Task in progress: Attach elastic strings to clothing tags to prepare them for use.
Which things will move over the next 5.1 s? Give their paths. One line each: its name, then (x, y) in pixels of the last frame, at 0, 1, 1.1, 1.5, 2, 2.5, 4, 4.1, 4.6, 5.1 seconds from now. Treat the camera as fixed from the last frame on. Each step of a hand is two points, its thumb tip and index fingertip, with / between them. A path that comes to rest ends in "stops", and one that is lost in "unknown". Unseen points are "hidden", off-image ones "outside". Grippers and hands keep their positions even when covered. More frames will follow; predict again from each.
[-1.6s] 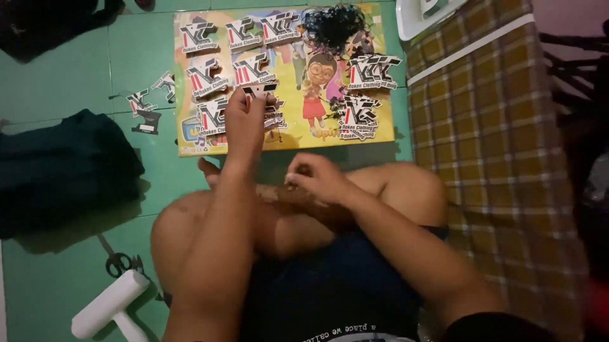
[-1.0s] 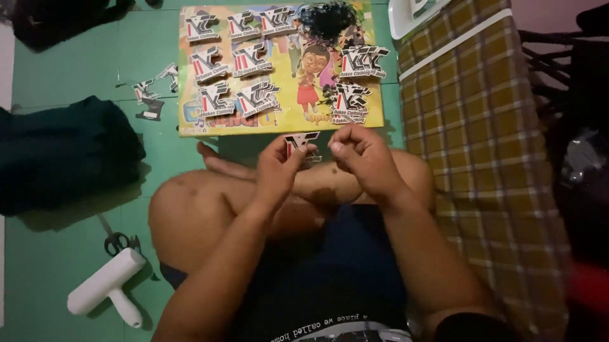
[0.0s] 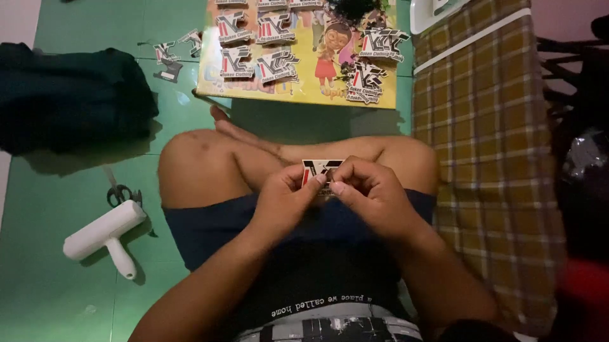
NC logo clothing tag: (322, 176) (316, 186) (315, 186) (314, 185) (319, 193) (311, 192) (313, 210) (308, 218) (318, 208) (312, 210)
left hand: (324, 174)/(327, 181) (321, 184)/(325, 189) (324, 185)/(328, 189) (320, 186)/(325, 188) (315, 183)/(319, 206) (310, 192)/(318, 182) (300, 203)/(308, 201) (301, 204)/(308, 202) (316, 207)/(327, 191) (323, 215)/(323, 184)
right hand: (329, 184)/(329, 191) (323, 194)/(323, 197) (322, 193)/(321, 196) (327, 190)/(325, 194) (328, 190)/(330, 195) (321, 196)/(323, 203) (347, 198)/(350, 208) (339, 194)/(341, 202) (331, 197)/(333, 176) (327, 208)/(328, 178)

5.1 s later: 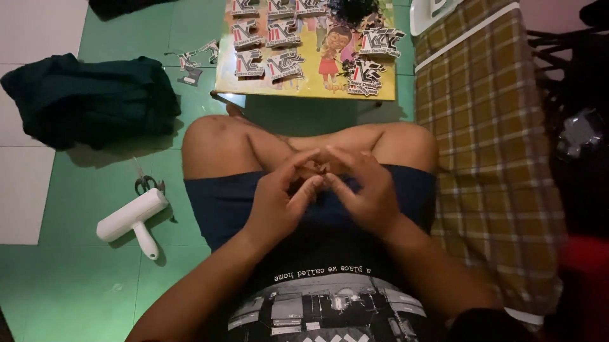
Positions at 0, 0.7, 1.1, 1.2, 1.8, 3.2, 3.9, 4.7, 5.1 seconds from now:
NC logo clothing tag: (312, 175) (305, 180) (304, 172) (306, 172) (325, 178) (321, 192) (329, 198) (322, 196) (321, 195)
left hand: (321, 177)/(320, 149) (322, 185)/(318, 181) (326, 193)/(325, 190) (330, 191)/(327, 187) (328, 183)/(333, 175) (322, 183)/(327, 173) (326, 186)/(330, 170) (325, 192)/(321, 169) (327, 188)/(323, 172)
right hand: (326, 175)/(326, 147) (328, 180)/(321, 164) (328, 184)/(327, 182) (330, 181)/(328, 182) (333, 177)/(330, 180) (326, 178)/(322, 176) (331, 173)/(325, 176) stops

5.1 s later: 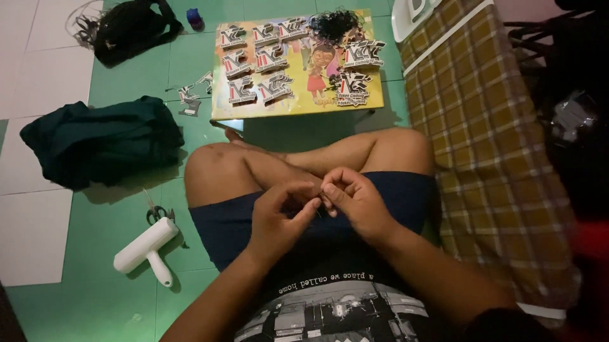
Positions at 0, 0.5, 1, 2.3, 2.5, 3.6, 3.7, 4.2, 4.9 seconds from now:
NC logo clothing tag: (315, 207) (299, 203) (314, 193) (312, 182) (310, 180) (323, 139) (324, 135) (350, 78) hidden
left hand: (318, 200)/(313, 185) (318, 195)/(317, 188) (315, 194)/(315, 190) (262, 170)/(271, 175) (271, 168)/(277, 175) (310, 104)/(313, 112) (312, 95)/(313, 100) (342, 70)/(347, 68) (343, 106)/(351, 75)
right hand: (323, 185)/(321, 187) (317, 194)/(314, 195) (318, 196)/(315, 197) (339, 167)/(337, 167) (341, 167)/(338, 169) (325, 131)/(325, 130) (327, 128)/(326, 119) (353, 91)/(355, 77) (355, 86)/(361, 74)

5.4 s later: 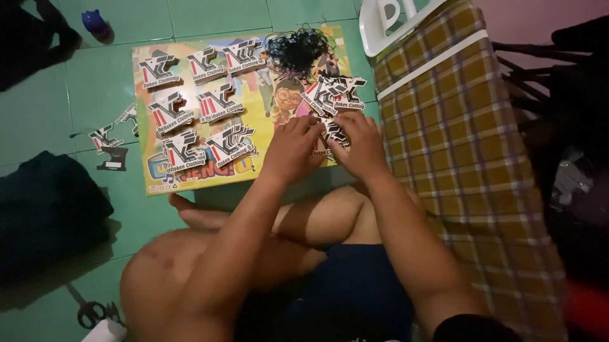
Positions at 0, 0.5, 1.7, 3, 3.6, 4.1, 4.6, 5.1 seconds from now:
left hand: (321, 156)/(324, 127) (322, 162)/(326, 130) (311, 158)/(324, 128) (328, 157)/(326, 118) (339, 106)/(309, 80) (331, 98)/(315, 93) (332, 85)/(320, 84) (338, 79)/(325, 80)
right hand: (328, 143)/(334, 122) (332, 146)/(331, 124) (329, 162)/(325, 125) (361, 115)/(369, 91) (356, 85)/(365, 74) (349, 88)/(355, 78) (353, 82)/(359, 64) (351, 84)/(357, 68)

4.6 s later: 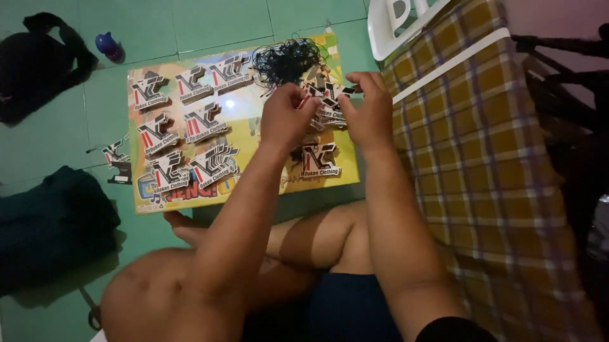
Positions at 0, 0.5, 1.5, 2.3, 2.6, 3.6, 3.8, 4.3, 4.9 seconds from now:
small bunch of clothing tags: hidden hidden hidden hidden hidden (328, 93) (329, 86) (320, 135) (320, 158)
left hand: (315, 101)/(305, 100) (323, 94)/(312, 94) (325, 111)/(311, 83) (326, 126)/(332, 85) (321, 127)/(328, 87) (325, 118)/(329, 75) (320, 111)/(328, 67) (307, 151)/(324, 110) (313, 179)/(322, 140)
right hand: (340, 97)/(346, 77) (340, 98)/(346, 80) (329, 130)/(341, 82) (338, 124)/(338, 78) (336, 127)/(340, 74) (333, 122)/(356, 58) (332, 122)/(355, 56) (329, 126)/(334, 77) (330, 126)/(330, 87)

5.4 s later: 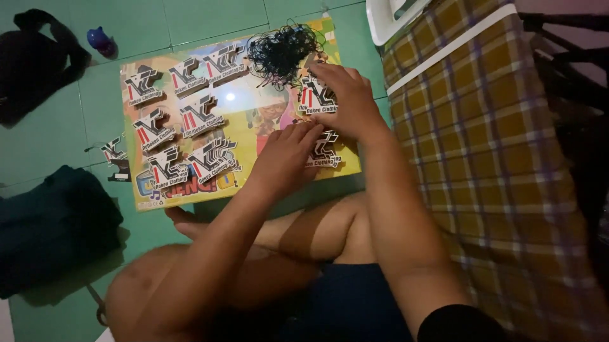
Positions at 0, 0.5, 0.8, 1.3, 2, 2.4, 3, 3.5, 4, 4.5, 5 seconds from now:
small bunch of clothing tags: (320, 148) (321, 146) (320, 143) (323, 87) (326, 94) (327, 95) hidden hidden hidden hidden hidden
left hand: (318, 169)/(322, 126) (319, 169)/(322, 126) (325, 164)/(319, 125) (313, 112)/(320, 66) (323, 120)/(331, 73) (324, 122)/(326, 79) (284, 88)/(295, 65) (290, 87)/(295, 80) (280, 103)/(290, 78) (296, 79)/(315, 54) (299, 79)/(323, 52)
right hand: (314, 118)/(309, 65) (320, 120)/(314, 74) (323, 100)/(327, 63) (353, 75)/(343, 62) (339, 93)/(338, 68) (337, 93)/(334, 72) (333, 87)/(324, 72) (329, 90)/(320, 76) (327, 92)/(318, 78) (331, 87)/(326, 57) (332, 86)/(333, 53)

